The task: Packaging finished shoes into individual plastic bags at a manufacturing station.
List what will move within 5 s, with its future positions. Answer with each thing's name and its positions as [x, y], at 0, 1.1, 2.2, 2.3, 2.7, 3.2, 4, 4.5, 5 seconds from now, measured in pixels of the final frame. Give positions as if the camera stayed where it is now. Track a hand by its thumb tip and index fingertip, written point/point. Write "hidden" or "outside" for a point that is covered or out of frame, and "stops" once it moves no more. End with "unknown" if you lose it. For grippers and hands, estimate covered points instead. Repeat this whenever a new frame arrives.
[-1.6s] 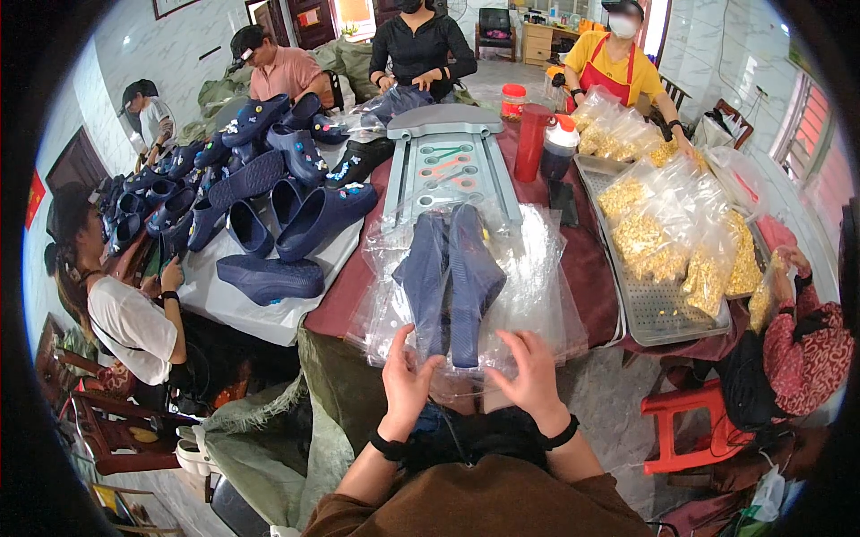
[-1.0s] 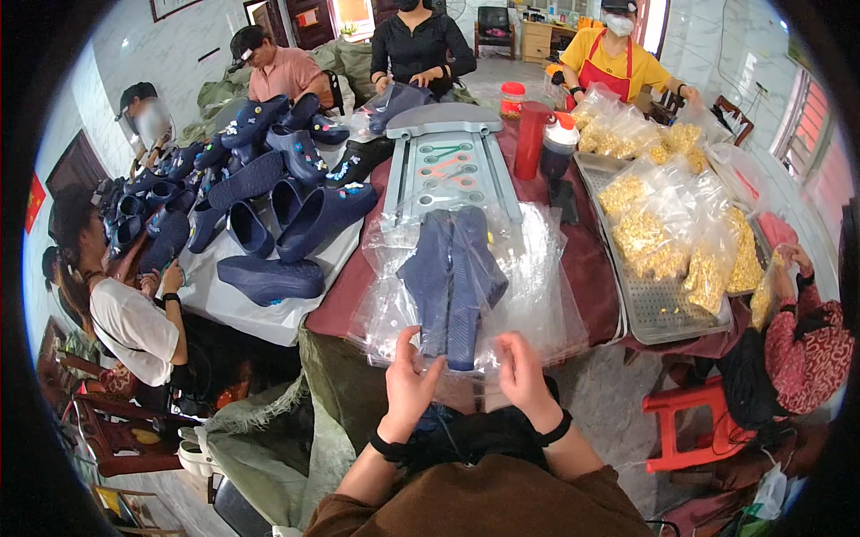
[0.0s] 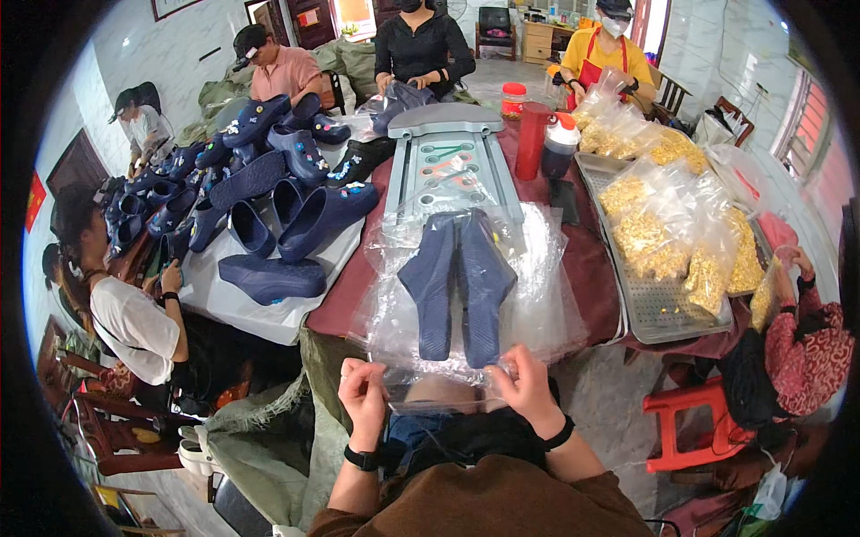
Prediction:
bagged pair of navy clogs: [457, 287] [455, 288] [458, 287] [453, 288] [449, 286] [399, 310] [291, 450] hidden hidden
left hand: [378, 367]/[382, 370] [430, 365]/[408, 331] [464, 371]/[431, 318] [446, 362]/[417, 315] [443, 358]/[413, 312] [348, 364]/[346, 334] [279, 433]/[267, 426] [316, 432]/[303, 420] [279, 299]/[235, 288]
right hand: [486, 371]/[504, 357] [510, 366]/[514, 341] [487, 387]/[482, 347] [506, 348]/[512, 325] stops

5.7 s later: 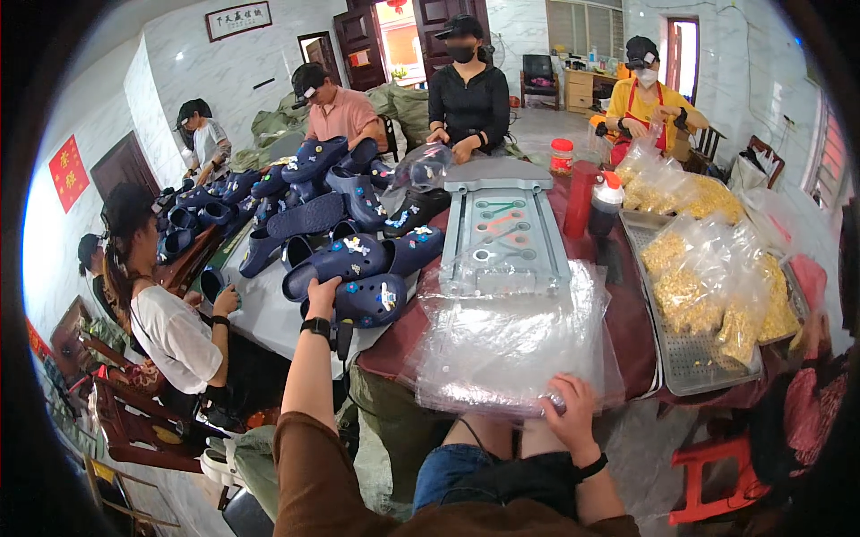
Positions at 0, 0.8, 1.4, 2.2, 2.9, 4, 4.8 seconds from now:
navy clog with white charms: [336, 264] [447, 283] [513, 352] [503, 355] [500, 351] [577, 343] [571, 352]
navy clog with colourful charms: [365, 299] [505, 325] [560, 356] [560, 354] [541, 345] [609, 326] [616, 323]
left hand: [339, 274]/[329, 271] [434, 320]/[431, 317] [511, 384]/[510, 363] [500, 425]/[488, 398] [528, 415]/[525, 393] [450, 351]/[435, 327] [511, 426]/[525, 403]
right hand: [546, 402]/[553, 383] [543, 404]/[558, 376] [565, 388]/[591, 357] [526, 423]/[544, 387] [551, 412]/[556, 377] [611, 403]/[628, 364] [614, 433]/[645, 385]

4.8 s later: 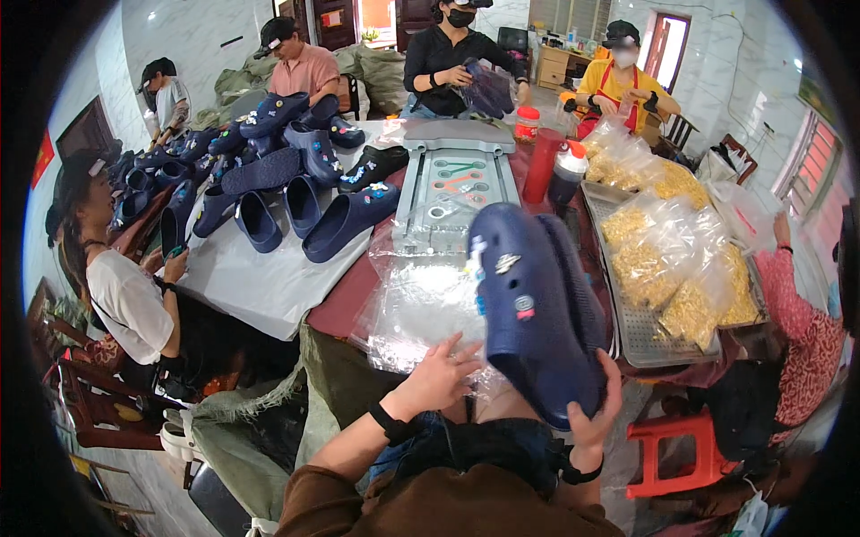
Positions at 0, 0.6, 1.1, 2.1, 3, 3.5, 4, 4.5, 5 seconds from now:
navy clog with white charms: [527, 315] [498, 350] [520, 342] [454, 374] [490, 386] [494, 376] [502, 378] [507, 389] [515, 396]
navy clog with colourful charms: [575, 289] [534, 323] [551, 313] [491, 324] [522, 346] [527, 342] [531, 340] [531, 349] [539, 354]
clear plastic bag: [437, 302] [447, 305] [450, 310] [488, 280] [467, 293] [466, 291] [467, 288] [469, 295] [470, 295]
left hand: [465, 390]/[478, 366] [410, 266]/[403, 233] [419, 257]/[424, 233] [469, 379]/[482, 359] [422, 332]/[429, 314] [423, 299]/[424, 293] [445, 306]/[450, 294] [450, 322]/[457, 301] [463, 332]/[463, 302]
right hand: [573, 401]/[604, 353] [548, 409]/[565, 363] [571, 400]/[582, 357] [559, 431]/[558, 371] [564, 440]/[576, 388] [555, 430]/[568, 382] [547, 427]/[563, 381] [553, 439]/[571, 392] [557, 449]/[576, 400]

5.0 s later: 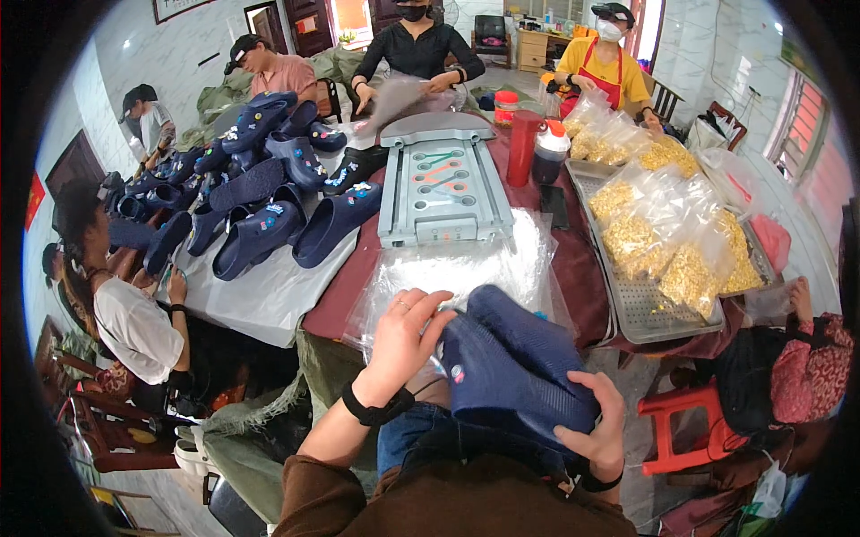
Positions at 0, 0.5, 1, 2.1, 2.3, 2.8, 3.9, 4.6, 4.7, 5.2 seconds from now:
navy clog with white charms: [508, 383] [503, 363] [498, 352] [427, 319] [430, 319] [433, 323] [432, 296] [437, 292] [445, 288] [426, 293]
navy clog with colourful charms: [529, 338] [537, 327] [534, 327] [479, 315] [481, 314] [489, 329] [489, 314] [489, 302] [494, 297] [475, 300]
clear plastic bag: [454, 285] [449, 288] [451, 289] [454, 274] [455, 272] [456, 277] [451, 242] [445, 251] [447, 249] [437, 247]
left hand: [449, 323]/[446, 292] [446, 355]/[411, 322] [437, 358]/[447, 342] [446, 363]/[406, 336] [447, 364]/[407, 339] [443, 361]/[417, 342] [459, 354]/[416, 324] [440, 329]/[428, 323] [429, 327]/[428, 322] [403, 318]/[373, 290]
right hand: [556, 434]/[571, 382] [560, 421]/[580, 371] [541, 414]/[565, 366] [525, 303]/[530, 282] [514, 301]/[514, 281] [512, 336]/[532, 308] [516, 305]/[523, 289] [486, 396]/[508, 328] [486, 389]/[511, 325] [465, 391]/[493, 324]

